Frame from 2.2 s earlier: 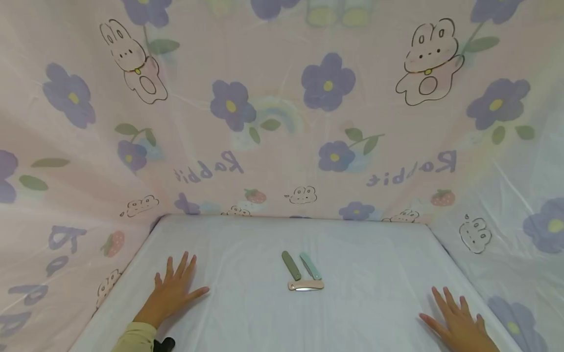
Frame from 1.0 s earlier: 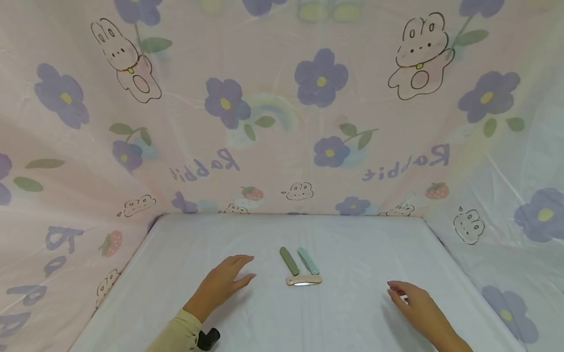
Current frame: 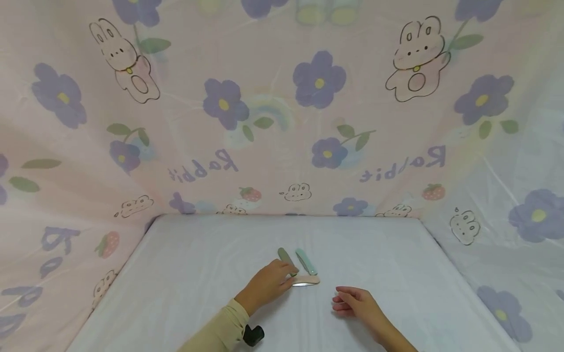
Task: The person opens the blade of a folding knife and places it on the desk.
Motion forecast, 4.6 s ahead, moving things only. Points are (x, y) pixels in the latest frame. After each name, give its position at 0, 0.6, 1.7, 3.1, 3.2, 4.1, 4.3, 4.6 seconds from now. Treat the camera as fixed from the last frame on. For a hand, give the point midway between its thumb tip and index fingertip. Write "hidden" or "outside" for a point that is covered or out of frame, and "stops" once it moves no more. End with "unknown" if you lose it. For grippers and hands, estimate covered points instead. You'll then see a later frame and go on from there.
left hand: (298, 278) (309, 278) (313, 282) (315, 278) (313, 278) stops
right hand: (340, 294) (324, 292) (318, 289) (316, 281) stops

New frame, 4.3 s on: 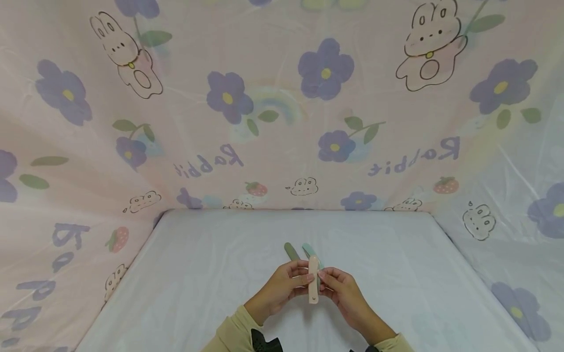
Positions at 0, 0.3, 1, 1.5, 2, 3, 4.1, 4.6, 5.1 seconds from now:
pink folding knife: (314, 280) (314, 279) (315, 285) (313, 291) (312, 292) (306, 286) (301, 279) stops
left hand: (316, 273) (316, 272) (319, 279) (319, 281) (319, 281) (308, 272) (295, 268) (292, 267) (288, 267)
right hand: (321, 276) (322, 276) (325, 277) (321, 280) (322, 281) (329, 278) (334, 278) stops

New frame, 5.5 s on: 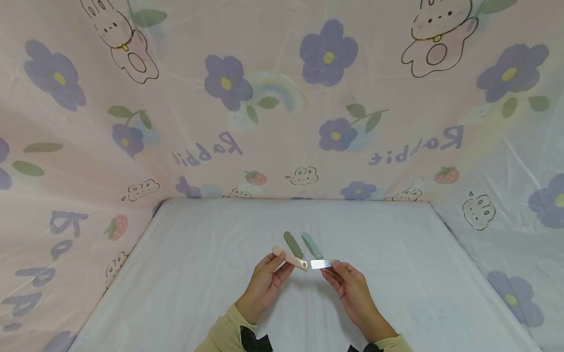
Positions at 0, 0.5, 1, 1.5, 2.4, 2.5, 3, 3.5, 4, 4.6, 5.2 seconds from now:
pink folding knife: (300, 263) (300, 260) (300, 258) (300, 258) (326, 251) (329, 248) (341, 241) (344, 234) (344, 227) (338, 219) (338, 220)
left hand: (286, 256) (285, 254) (283, 253) (284, 254) (308, 249) (311, 247) (324, 240) (329, 235) (329, 227) (324, 220) (324, 223)
right hand: (335, 266) (335, 266) (334, 266) (333, 267) (361, 256) (364, 255) (374, 245) (377, 238) (377, 230) (369, 221) (366, 222)

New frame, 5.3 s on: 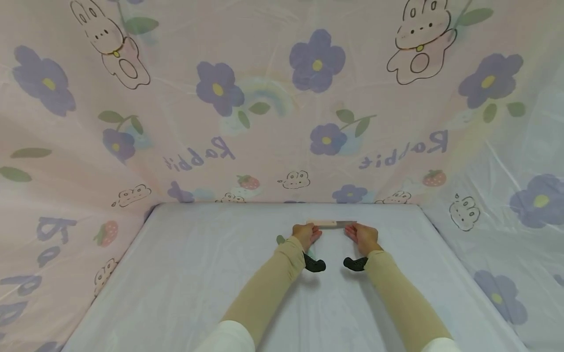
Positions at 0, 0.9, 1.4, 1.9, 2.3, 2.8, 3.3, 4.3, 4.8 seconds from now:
left hand: (316, 226) (314, 225) (315, 226) (308, 219) (293, 215) (295, 241) (302, 248) (306, 249) (308, 250)
right hand: (357, 225) (357, 225) (357, 226) (355, 223) (349, 219) (327, 228) (316, 241) (314, 246) (311, 250)

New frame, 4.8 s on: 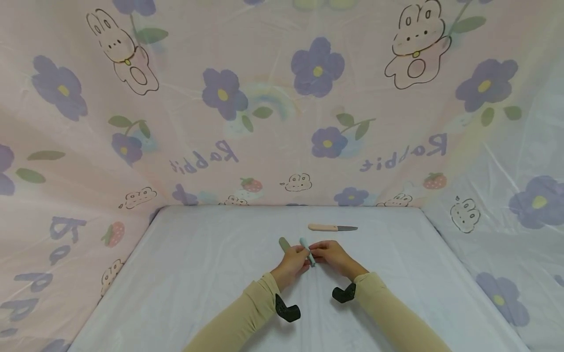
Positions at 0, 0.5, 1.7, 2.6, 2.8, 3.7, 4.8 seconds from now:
mint blue folding knife: (308, 251) (310, 251) (313, 253) (315, 262) stops
left hand: (310, 251) (311, 251) (315, 252) (317, 260) (318, 261) (318, 259) (314, 255)
right hand: (313, 251) (315, 253) (319, 251) (321, 260) (322, 261) (324, 260) (331, 260)

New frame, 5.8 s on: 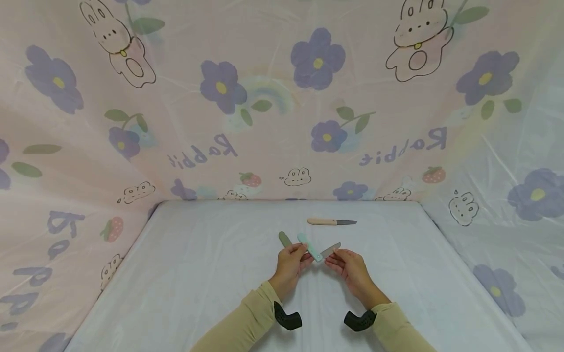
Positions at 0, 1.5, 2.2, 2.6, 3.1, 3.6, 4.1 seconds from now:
mint blue folding knife: (314, 252) (316, 248) (320, 247) (323, 246) (328, 247) (333, 236) (335, 234)
left hand: (309, 246) (307, 244) (310, 244) (313, 243) (317, 244) (323, 237) (327, 235)
right hand: (336, 253) (342, 256) (345, 258) (347, 258) (353, 253) (360, 240) (362, 236)

